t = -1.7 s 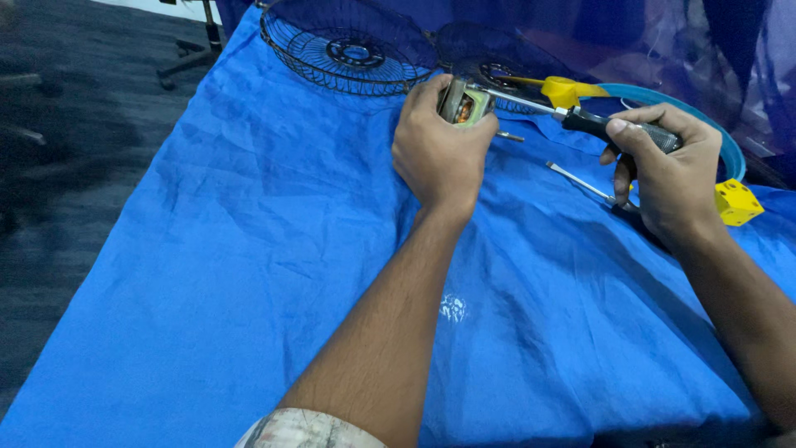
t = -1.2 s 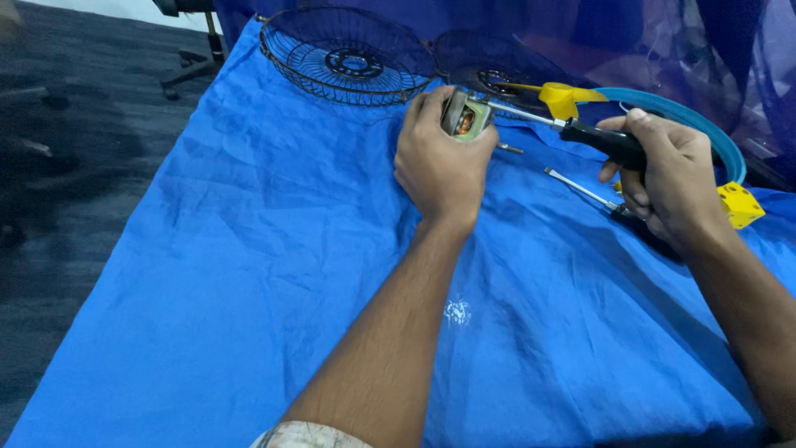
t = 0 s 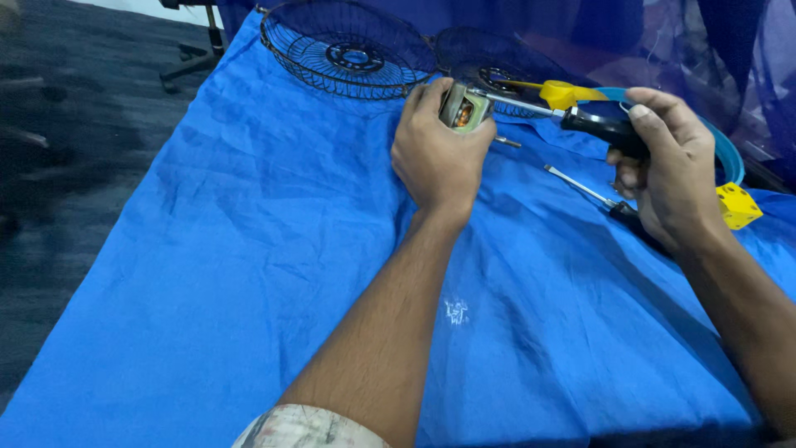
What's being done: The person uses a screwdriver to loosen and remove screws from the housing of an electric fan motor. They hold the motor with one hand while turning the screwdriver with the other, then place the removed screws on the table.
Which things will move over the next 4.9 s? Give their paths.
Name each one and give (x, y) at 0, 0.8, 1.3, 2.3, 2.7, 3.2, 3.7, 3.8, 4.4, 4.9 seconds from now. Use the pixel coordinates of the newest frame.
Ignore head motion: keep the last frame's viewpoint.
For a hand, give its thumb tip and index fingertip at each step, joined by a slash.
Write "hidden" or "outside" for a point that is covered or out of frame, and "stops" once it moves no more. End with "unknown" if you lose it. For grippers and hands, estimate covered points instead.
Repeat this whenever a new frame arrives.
black-handled screwdriver: (577, 119) (566, 120) (569, 119) (568, 119) (568, 128) stops
right hand: (639, 114)/(627, 99) (603, 140)/(611, 113) (610, 135)/(615, 115) (623, 119)/(601, 116) (622, 121)/(597, 134) (631, 113)/(594, 144) (620, 121)/(592, 131) (621, 118)/(597, 135) (618, 121)/(604, 124) (627, 118)/(601, 128)

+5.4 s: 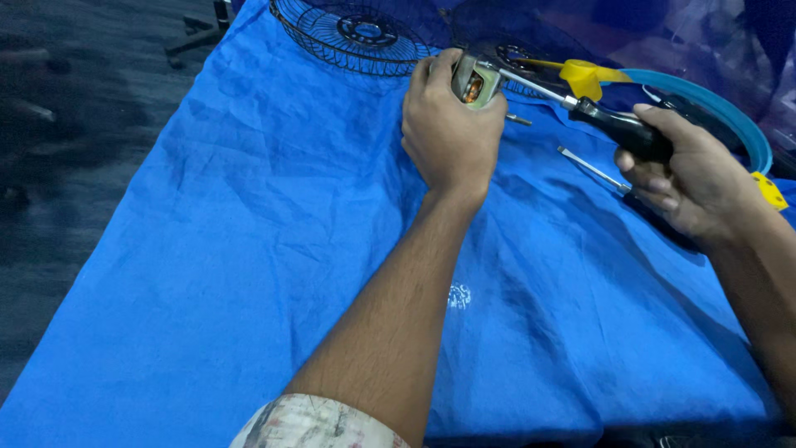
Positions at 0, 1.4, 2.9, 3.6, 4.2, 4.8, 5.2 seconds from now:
black-handled screwdriver: (583, 109) (584, 113) (598, 94) (594, 96) (587, 105) (588, 97) (590, 97)
right hand: (647, 111)/(616, 130) (635, 115)/(602, 133) (642, 109)/(649, 94) (654, 106)/(642, 99) (672, 87)/(639, 122) (647, 108)/(656, 98) (647, 106)/(660, 95)

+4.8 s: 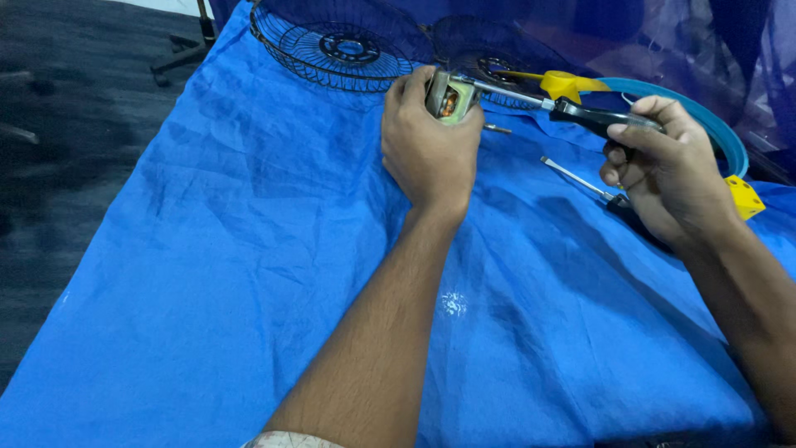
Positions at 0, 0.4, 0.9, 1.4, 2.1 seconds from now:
right hand: (622, 123)/(630, 112) (622, 120)/(635, 110) (626, 115)/(619, 127) (629, 117)/(616, 143) (642, 106)/(635, 134)

